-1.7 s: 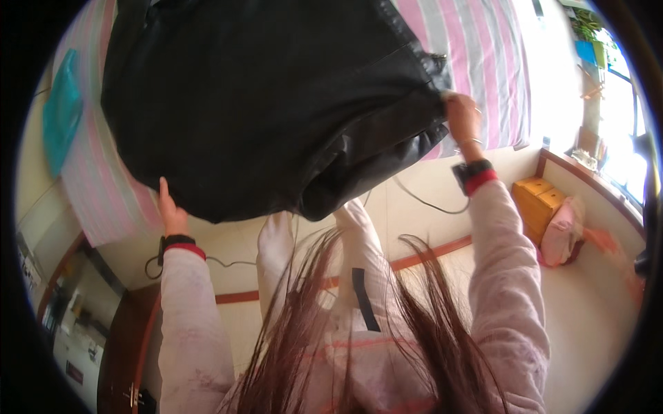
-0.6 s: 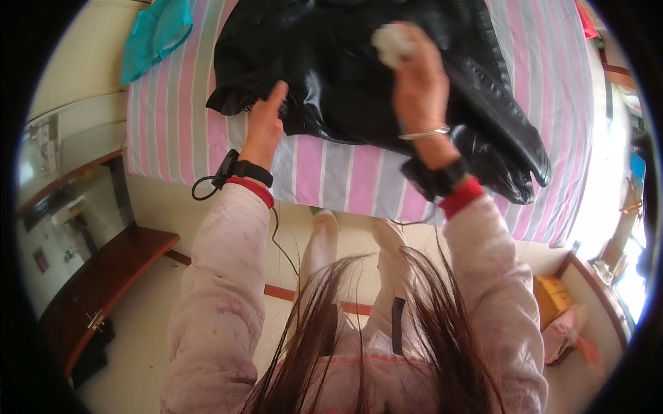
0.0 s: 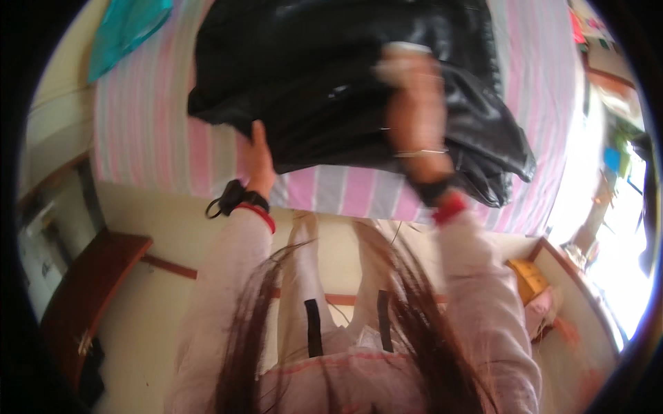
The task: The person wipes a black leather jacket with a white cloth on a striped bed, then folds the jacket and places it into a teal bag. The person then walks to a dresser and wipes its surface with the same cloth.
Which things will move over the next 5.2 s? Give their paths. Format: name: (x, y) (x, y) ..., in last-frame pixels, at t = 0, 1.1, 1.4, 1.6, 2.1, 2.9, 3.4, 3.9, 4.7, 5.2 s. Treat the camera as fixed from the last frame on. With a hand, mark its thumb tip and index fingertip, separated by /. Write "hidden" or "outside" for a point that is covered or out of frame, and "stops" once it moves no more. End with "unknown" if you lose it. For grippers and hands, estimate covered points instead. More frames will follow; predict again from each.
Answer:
black leather jacket: (347, 83) (377, 93) (384, 88) (374, 86) (373, 92) (373, 91) (359, 87) (354, 121) (354, 123) (345, 107)
white cloth: (400, 60) (379, 64) (374, 65) (470, 71) (342, 96) (465, 58) hidden hidden (462, 170) (461, 124)
left hand: (253, 123)/(242, 124) (244, 124)/(237, 124) (238, 124)/(236, 125) (239, 124)/(238, 128) (242, 124)/(237, 125) (238, 124)/(235, 128) (255, 121)/(245, 128) (235, 166)/(246, 156) (226, 164)/(244, 157) (202, 149)/(210, 147)
right hand: (409, 95)/(394, 71) (524, 167)/(528, 155) (349, 90)/(358, 65) (440, 92)/(453, 73) (325, 140)/(328, 108) (435, 80)/(447, 64) (495, 139)/(505, 128) (477, 234)/(479, 203) (454, 177)/(454, 162) (449, 145)/(445, 124)

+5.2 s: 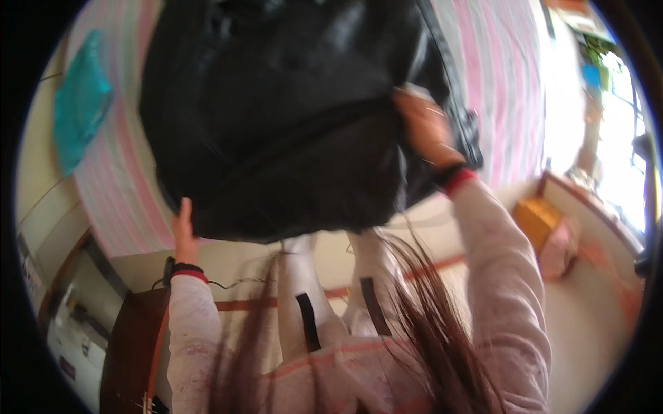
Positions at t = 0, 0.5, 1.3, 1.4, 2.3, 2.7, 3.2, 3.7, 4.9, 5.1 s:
black leather jacket: (300, 114) (308, 96) (314, 98) (315, 98) (304, 90) (294, 92) (307, 106) (313, 114) stops
white cloth: (416, 93) (219, 105) outside outside outside (270, 1) (401, 63) (248, 49) (368, 46) (397, 22)
left hand: (187, 199)/(194, 193) (168, 160)/(165, 170) (176, 161)/(173, 171) (176, 160)/(172, 170) (185, 157)/(177, 166) (187, 156)/(180, 164) (153, 146)/(134, 144) (218, 96)/(199, 71) stops
right hand: (411, 117)/(400, 98) (231, 156)/(212, 145) outside outside (212, 6)/(205, 5) outside (412, 32)/(406, 37) (233, 89)/(216, 61) (364, 59)/(356, 43) (378, 42)/(378, 26)

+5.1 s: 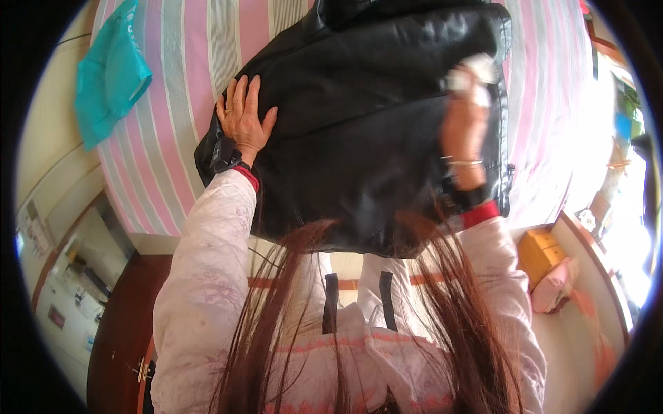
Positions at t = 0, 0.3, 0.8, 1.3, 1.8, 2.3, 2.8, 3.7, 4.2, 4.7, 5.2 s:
black leather jacket: (363, 129) (363, 129) (363, 129) (363, 129) (363, 129) (363, 129) (363, 129) (363, 129) (363, 129) (368, 118) (350, 137)
white cloth: (473, 78) (346, 50) (346, 63) (316, 83) (367, 22) (476, 26) (446, 39) (482, 41) (435, 14) (489, 71) (520, 58)
left hand: (274, 105)/(257, 77) (271, 105)/(253, 77) (271, 106)/(255, 78) (270, 106)/(254, 78) (270, 110)/(253, 83) (264, 111)/(248, 83) (265, 107)/(248, 80) (249, 145)/(220, 121) (245, 146)/(217, 123) (239, 143)/(212, 119) (237, 135)/(236, 118)
right hand: (449, 93)/(454, 75) (352, 79)/(344, 60) (411, 48)/(374, 37) (325, 116)/(306, 96) (343, 60)/(337, 36) (443, 23)/(453, 4) (432, 64)/(435, 48) (474, 45)/(472, 23) (409, 40)/(413, 11) (487, 46)/(489, 47) (532, 20)/(530, 16)

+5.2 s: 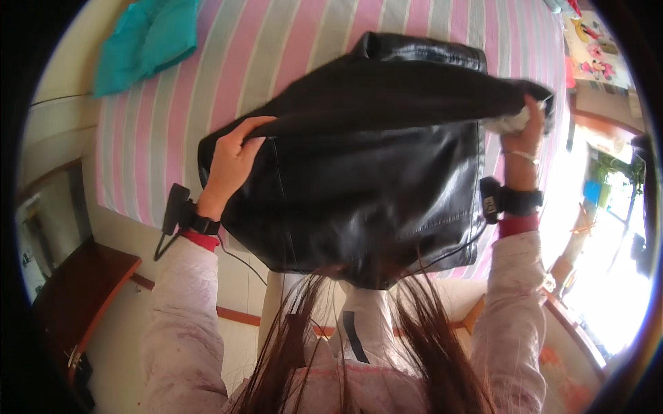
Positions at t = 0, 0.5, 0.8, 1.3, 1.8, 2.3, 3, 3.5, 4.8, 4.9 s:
black leather jacket: (363, 166) (332, 113) (336, 124) (344, 153) (344, 153) (344, 153) (344, 153) (344, 153) (355, 169) (357, 172)
white cloth: (508, 122) (271, 35) outside outside outside (412, 75) (466, 64) (435, 138) hidden hidden
left hand: (262, 135)/(266, 119) (263, 94)/(240, 71) (262, 96)/(240, 75) (261, 100)/(239, 79) (262, 101)/(240, 85) (260, 97)/(239, 77) (244, 92)/(231, 75) (235, 83)/(230, 70) (224, 224)/(228, 189) (219, 241)/(226, 195)
right hand: (522, 92)/(522, 89) (262, 68)/(251, 51) outside outside outside (405, 90)/(400, 79) (450, 68)/(458, 57) (428, 150)/(423, 132) (402, 283)/(398, 280) (401, 288)/(398, 284)

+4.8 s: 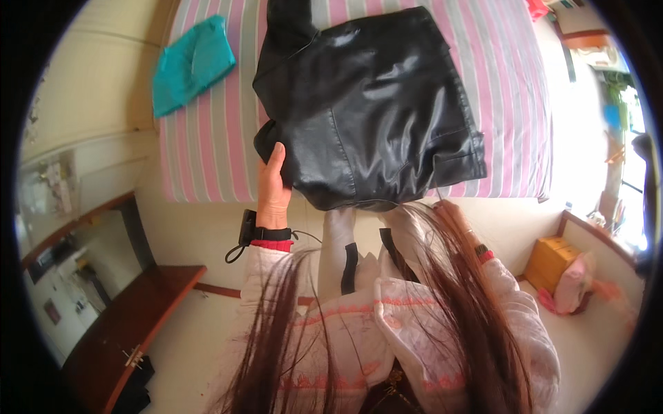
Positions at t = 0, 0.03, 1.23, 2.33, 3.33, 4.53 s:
black leather jacket: (368, 114) (367, 111) (110, 154) (376, 78) (370, 76) (370, 93)
white cloth: hidden hidden hidden (476, 196) (450, 83) (486, 98)
right hand: (439, 208)/(436, 207) (439, 211)/(436, 209) (311, 124)/(280, 88) (473, 176)/(473, 173) (457, 67)/(477, 64) (487, 73)/(490, 68)

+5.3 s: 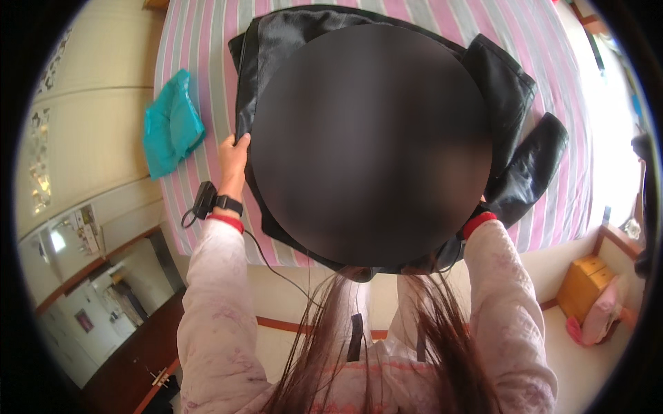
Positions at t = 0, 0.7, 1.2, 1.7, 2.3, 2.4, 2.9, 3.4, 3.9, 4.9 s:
black leather jacket: (373, 140) (408, 144) (390, 150) (387, 152) (376, 155) (372, 155) (373, 159) (393, 148) stops
white cloth: (478, 164) (444, 184) (445, 182) (453, 181) (405, 90) (423, 77) (416, 78) (381, 115) (411, 62) (425, 15)
left hand: (250, 130)/(248, 138) (292, 105)/(288, 112) (209, 160)/(194, 162) (338, 246)/(329, 222) (313, 261)/(314, 251) (323, 264)/(325, 255) (329, 265)/(331, 255) (364, 201)/(340, 176) (372, 211)/(346, 188) (375, 218)/(349, 195)
right hand: (452, 154)/(448, 160) (448, 156)/(443, 161) (452, 154)/(448, 160) (458, 152)/(455, 160) (402, 60)/(409, 55) (422, 52)/(424, 39) (405, 54)/(409, 51) (397, 114)/(386, 98) (385, 99)/(382, 78) (397, 35)/(400, 20)

